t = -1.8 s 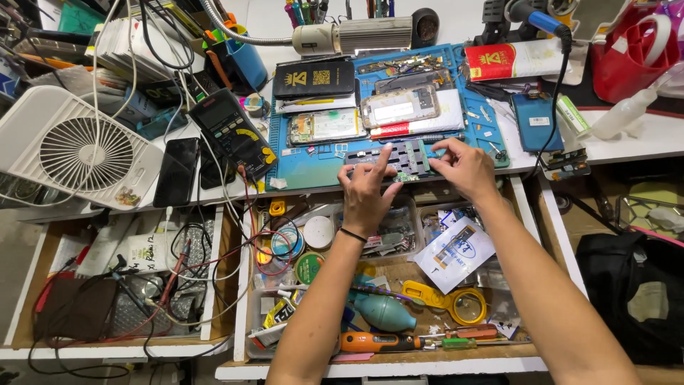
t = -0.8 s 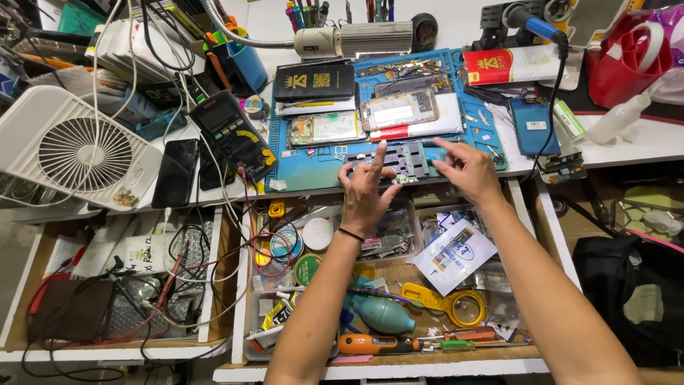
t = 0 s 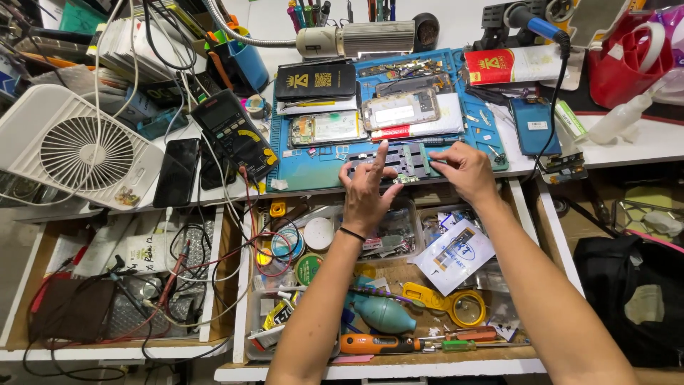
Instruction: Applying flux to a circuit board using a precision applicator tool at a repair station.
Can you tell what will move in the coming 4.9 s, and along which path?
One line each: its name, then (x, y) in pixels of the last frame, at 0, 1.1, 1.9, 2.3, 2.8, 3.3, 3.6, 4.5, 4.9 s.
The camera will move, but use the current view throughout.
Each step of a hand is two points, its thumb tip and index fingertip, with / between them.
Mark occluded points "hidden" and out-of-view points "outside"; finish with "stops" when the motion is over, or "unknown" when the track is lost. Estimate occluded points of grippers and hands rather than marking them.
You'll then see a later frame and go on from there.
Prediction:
left hand: (399, 186)/(383, 146) (398, 185)/(380, 146) (401, 185)/(377, 145) (402, 184)/(375, 144) (376, 191)/(375, 169) (367, 183)/(376, 175) (367, 183)/(379, 173) (367, 185)/(376, 177) (396, 188)/(398, 176)
right hand: (433, 163)/(429, 153) (434, 160)/(427, 153) (434, 158)/(433, 143) (413, 178)/(409, 178) (415, 178)/(411, 178) (434, 165)/(431, 162) (431, 169)/(429, 164) (417, 180)/(409, 179) (415, 179)/(406, 180)

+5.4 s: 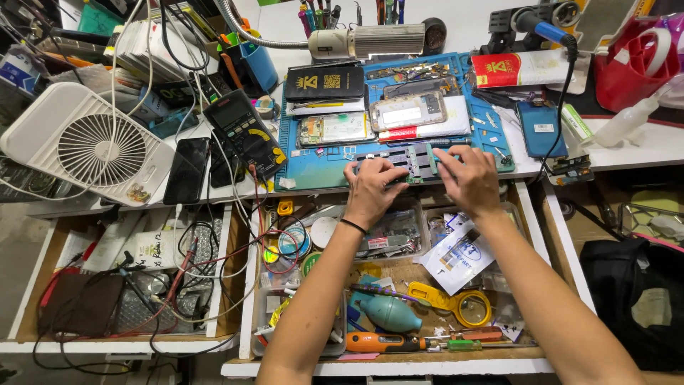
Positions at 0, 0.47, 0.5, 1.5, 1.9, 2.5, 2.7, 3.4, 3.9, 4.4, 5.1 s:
small green circuit board: (413, 181) (414, 179) (414, 179) (415, 179) (387, 181) (385, 194) (388, 197) (415, 178) (417, 177) (417, 176) (390, 189)
left hand: (404, 186)/(405, 174) (406, 185)/(405, 175) (406, 185)/(405, 175) (406, 185)/(405, 175) (390, 187)/(389, 174) (384, 196)/(384, 187) (388, 201)/(387, 189) (409, 183)/(408, 173) (410, 183)/(409, 174) (409, 182)/(408, 174) (388, 193)/(388, 182)

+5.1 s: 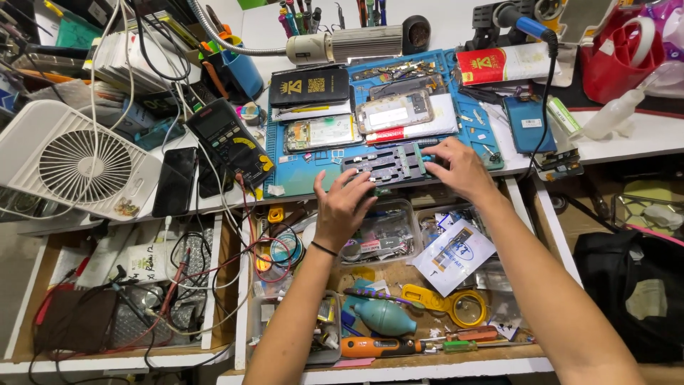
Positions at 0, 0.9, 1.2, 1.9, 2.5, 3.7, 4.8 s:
small green circuit board: (377, 191) (399, 183) (405, 179) stops
left hand: (376, 196)/(374, 185) (398, 188)/(396, 177) (399, 184)/(399, 174) (399, 185)/(398, 175) (401, 185)/(400, 176) (402, 183)/(397, 175) (401, 183)/(392, 167)

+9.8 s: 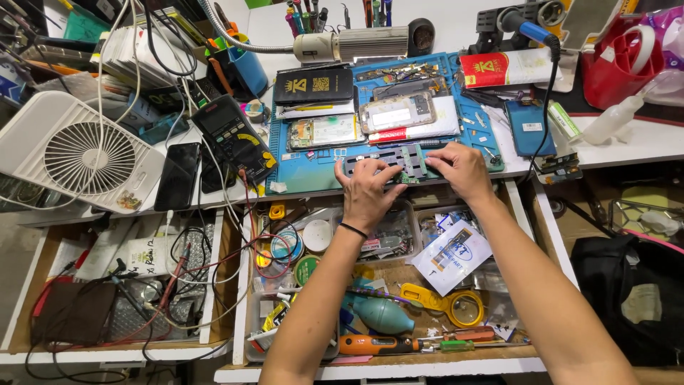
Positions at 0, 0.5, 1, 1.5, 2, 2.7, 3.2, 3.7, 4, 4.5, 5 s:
small green circuit board: (408, 180) (406, 179) (400, 179) (387, 203) (392, 193) (398, 179) stops
left hand: (401, 186)/(398, 172) (400, 185)/(400, 173) (393, 185)/(390, 178) (385, 205)/(379, 195) (382, 202)/(380, 195) (402, 183)/(397, 175) (399, 183)/(394, 175) (383, 200)/(379, 191) (379, 199)/(375, 192) (397, 184)/(393, 175) (396, 183)/(392, 175)

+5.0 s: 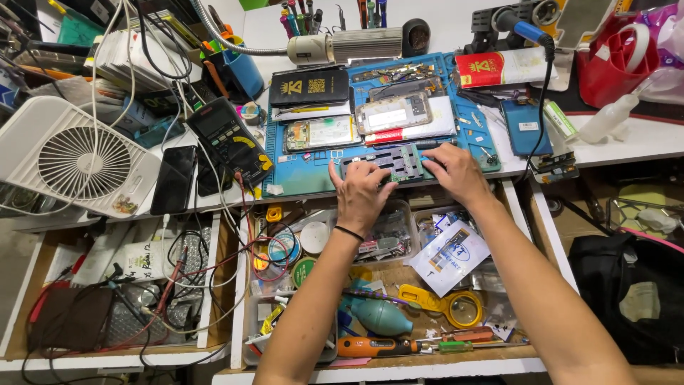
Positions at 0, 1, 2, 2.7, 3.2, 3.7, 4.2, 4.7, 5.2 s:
left hand: (392, 184)/(388, 175) (392, 186)/(386, 172) (397, 185)/(388, 167) (407, 180)/(399, 176) (403, 178)/(400, 178) (402, 182)/(390, 157) (388, 188)/(385, 169) (374, 193)/(362, 162) (370, 193)/(365, 162)

